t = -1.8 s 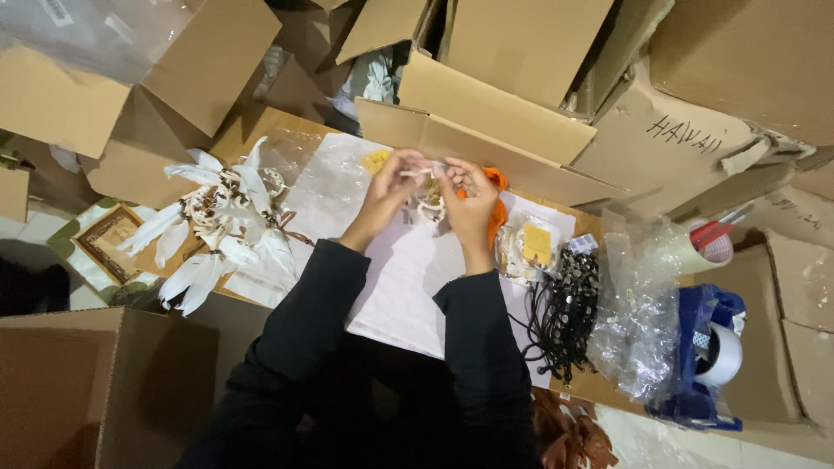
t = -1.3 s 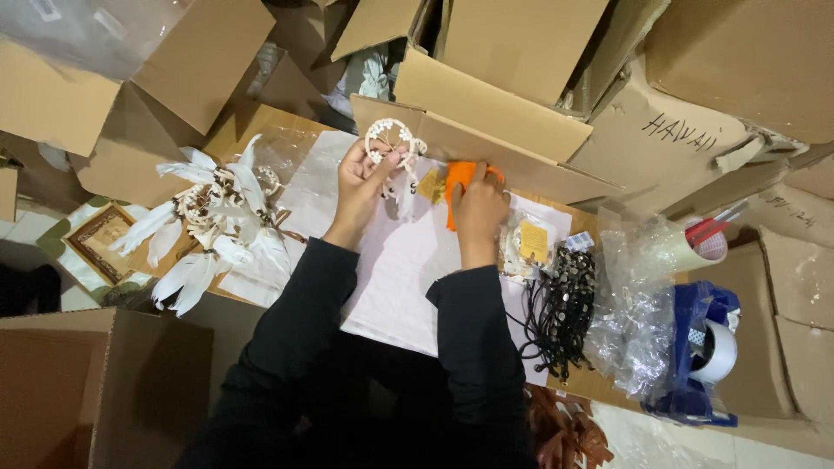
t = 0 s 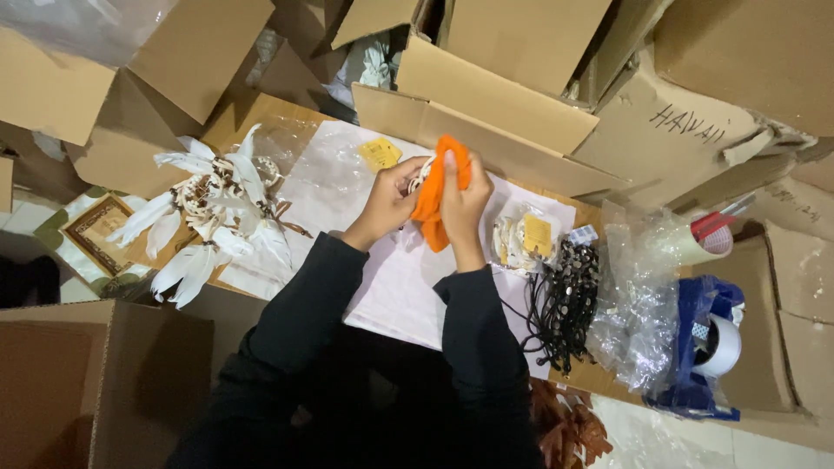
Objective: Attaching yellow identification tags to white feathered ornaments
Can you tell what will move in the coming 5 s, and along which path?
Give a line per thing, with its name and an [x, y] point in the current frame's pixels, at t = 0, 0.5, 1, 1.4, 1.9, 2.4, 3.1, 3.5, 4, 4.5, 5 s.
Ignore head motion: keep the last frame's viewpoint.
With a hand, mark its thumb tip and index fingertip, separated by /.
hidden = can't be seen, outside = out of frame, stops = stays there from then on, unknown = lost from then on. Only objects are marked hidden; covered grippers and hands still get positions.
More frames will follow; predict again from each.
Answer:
white feathered dreamcatcher ornament: [420, 177] [421, 175] [423, 174] [420, 168] [416, 149] [443, 154] [424, 178] [428, 167] [423, 173] [429, 155] [428, 160]
orange cloth: [438, 189] [439, 191] [438, 193] [434, 189] [477, 190] [451, 186] [441, 180] [446, 187] [447, 182] [439, 192] [434, 197]
left hand: [433, 182]/[442, 158] [428, 177]/[437, 159] [435, 177]/[441, 156] [426, 174]/[430, 158] [416, 161]/[423, 146] [433, 186]/[435, 154] [434, 178]/[441, 176] [432, 170]/[442, 161] [430, 171]/[441, 155] [418, 162]/[429, 149] [419, 164]/[429, 153]
right hand: [449, 153]/[450, 155] [451, 153]/[446, 157] [453, 158]/[454, 159] [445, 162]/[453, 156] [525, 168]/[528, 159] [462, 158]/[463, 154] [442, 158]/[446, 148] [456, 155]/[469, 136] [434, 160]/[452, 131] [450, 162]/[467, 134] [440, 165]/[457, 147]

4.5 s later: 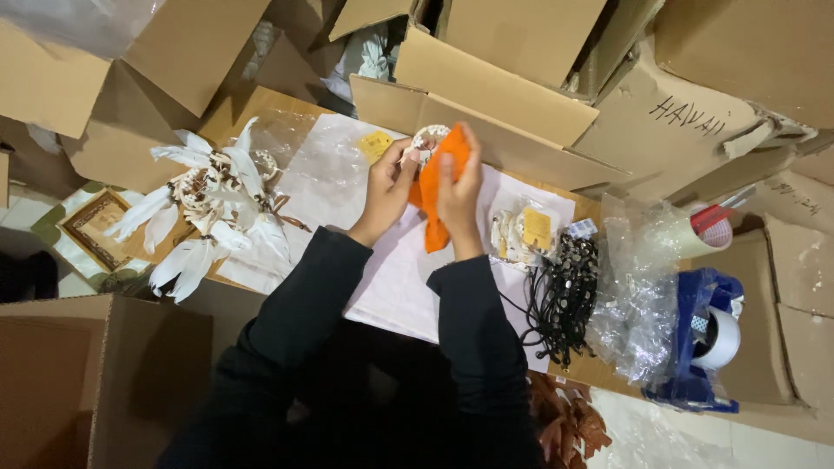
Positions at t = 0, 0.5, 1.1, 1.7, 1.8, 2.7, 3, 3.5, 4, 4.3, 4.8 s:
white feathered dreamcatcher ornament: [426, 146] [425, 150] [434, 157] [434, 149] [434, 148] [436, 156] [440, 153] [434, 177] [432, 165] [420, 173] [427, 171]
orange cloth: [437, 182] [431, 188] [449, 191] [448, 187] [451, 187] [433, 203] [450, 191] [461, 161] [463, 181] [435, 146] [443, 176]
left hand: [415, 153]/[426, 139] [416, 155]/[426, 144] [420, 152]/[430, 140] [418, 146]/[428, 132] [417, 148]/[428, 130] [427, 158]/[434, 154] [424, 156]/[430, 156] [441, 173]/[451, 168] [419, 156]/[431, 148] [429, 167]/[441, 157] [433, 165]/[445, 146]
right hand: [447, 152]/[464, 125] [437, 155]/[455, 137] [483, 149]/[471, 150] [469, 148]/[471, 135] [482, 147]/[488, 133] [459, 146]/[456, 148] [484, 146]/[492, 145] [461, 152]/[456, 137] [507, 156]/[510, 142] [437, 152]/[430, 141] [445, 145]/[437, 133]

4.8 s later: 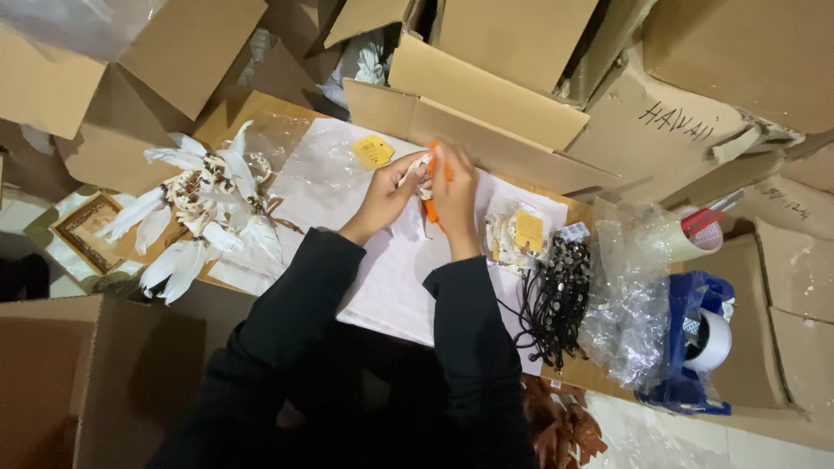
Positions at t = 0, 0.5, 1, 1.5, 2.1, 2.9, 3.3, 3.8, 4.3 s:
white feathered dreamcatcher ornament: [420, 175] [416, 166] [415, 162] [434, 165] [431, 167] [432, 154] [431, 157] [432, 163] [426, 151]
orange cloth: [435, 180] [431, 197] [432, 197] [442, 200] [449, 181] [445, 191] [440, 195] [452, 181] [451, 198]
left hand: [426, 168]/[438, 150] [408, 154]/[417, 137] [403, 151]/[414, 135] [427, 168]/[426, 154] [433, 179]/[430, 170] [422, 162]/[417, 151] [419, 165]/[415, 154] [422, 166]/[419, 155] [414, 158]/[410, 147]
right hand: [437, 149]/[430, 137] [446, 150]/[440, 137] [453, 148]/[446, 139] [462, 143]/[464, 130] [453, 145]/[459, 133] [477, 147]/[472, 126] [464, 148]/[475, 135] [473, 162]/[471, 151] [485, 153]/[475, 154]

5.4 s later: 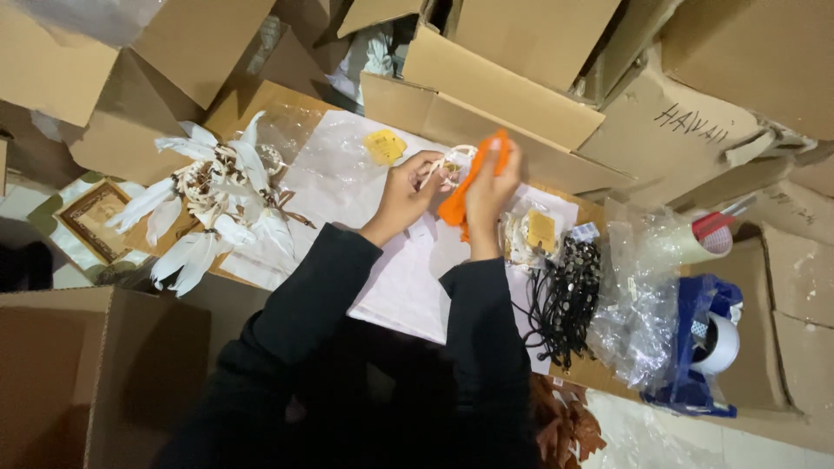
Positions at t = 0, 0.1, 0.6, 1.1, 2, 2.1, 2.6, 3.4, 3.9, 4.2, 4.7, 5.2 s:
white feathered dreamcatcher ornament: [450, 168] [452, 164] [440, 166] [442, 164] [438, 175] [437, 170] [443, 157] [435, 133] [438, 133] [436, 139] [444, 147] [431, 177]
orange cloth: [469, 186] [477, 187] [453, 159] [458, 179] [458, 152] [458, 152] [478, 170] [427, 157] [443, 164] [448, 176] [447, 190] [447, 199]
left hand: [443, 170]/[445, 155] [434, 167]/[436, 150] [439, 165]/[442, 147] [437, 163]/[440, 146] [440, 170]/[448, 157] [436, 166]/[445, 150] [428, 154]/[430, 137] [416, 148]/[417, 135] [425, 158]/[422, 148] [425, 154]/[428, 146] [437, 161]/[438, 148] [439, 169]/[452, 170]
right hand: [498, 143]/[497, 139] [525, 149]/[530, 150] [463, 145]/[456, 132] [479, 144]/[473, 132] [466, 152]/[463, 134] [470, 149]/[470, 129] [500, 148]/[506, 130] [427, 151]/[431, 150] [438, 149]/[443, 149] [458, 147]/[472, 141] [468, 140]/[475, 133] [464, 143]/[457, 142]

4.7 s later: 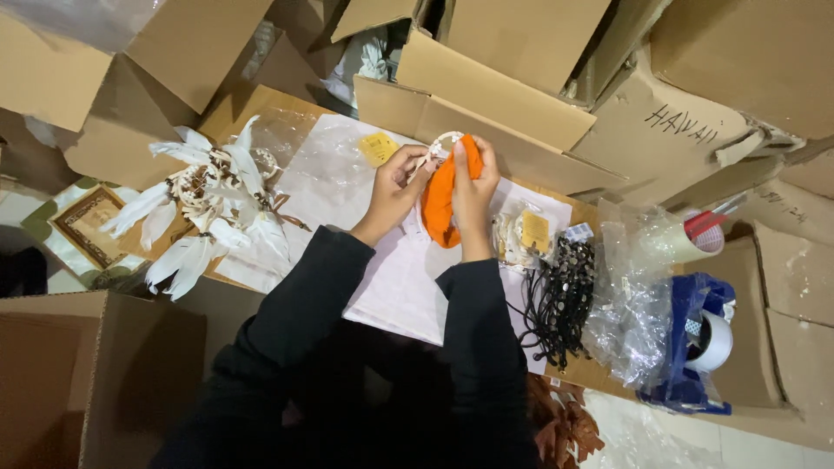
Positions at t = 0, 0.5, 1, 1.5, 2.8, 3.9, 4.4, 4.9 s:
white feathered dreamcatcher ornament: [438, 150] [426, 180] [441, 159] [441, 163] [410, 177] [426, 176] [418, 175] [417, 216]
orange cloth: [443, 193] [442, 202] [467, 184] [460, 186] [455, 206] stops
left hand: [431, 164]/[432, 151] [434, 172]/[446, 173] [433, 165]/[424, 139] [433, 168]/[434, 149] [405, 150]/[416, 139] [410, 152]/[419, 155] [398, 154]/[406, 154] [414, 165]/[421, 167]
right hand: [462, 143]/[469, 136] [458, 146]/[451, 145] [495, 154]/[495, 150] [492, 147]/[496, 137] [437, 170]/[447, 143] [338, 202]/[340, 190] [284, 231]/[283, 219] [380, 160]/[385, 145]

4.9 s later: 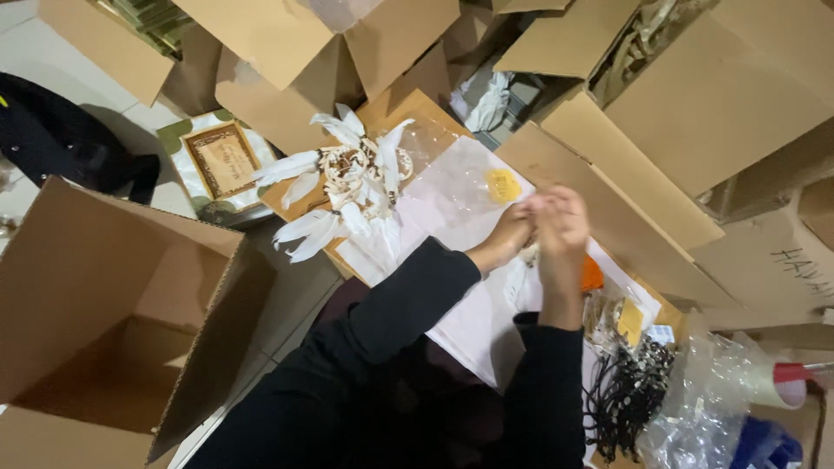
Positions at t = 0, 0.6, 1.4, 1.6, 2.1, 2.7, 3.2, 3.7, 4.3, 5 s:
white feathered dreamcatcher ornament: [528, 257] [506, 281] [507, 277] [513, 272] [538, 229] [547, 233] [546, 242] [540, 251] [546, 256] [553, 255]
yellow identification tag: [503, 185] [503, 185] [522, 186] [554, 202] [590, 222] [589, 235] [567, 232] [572, 232] stops
left hand: [545, 210]/[551, 214] [540, 264]/[530, 265] [533, 257]/[530, 256] [534, 247]/[534, 253] [537, 190]/[541, 193] [558, 195]/[563, 189] [565, 207]/[583, 200] [571, 228]/[583, 211] [569, 216]/[583, 218] [578, 217]/[583, 216]
right hand: [538, 202]/[546, 189] [521, 200]/[533, 200] [523, 198]/[534, 198] [551, 219]/[555, 211] [592, 227]/[598, 225] [601, 229]/[601, 228] [576, 226]/[580, 229] [579, 224]/[586, 221] [593, 225]/[582, 220] [581, 230]/[583, 220]

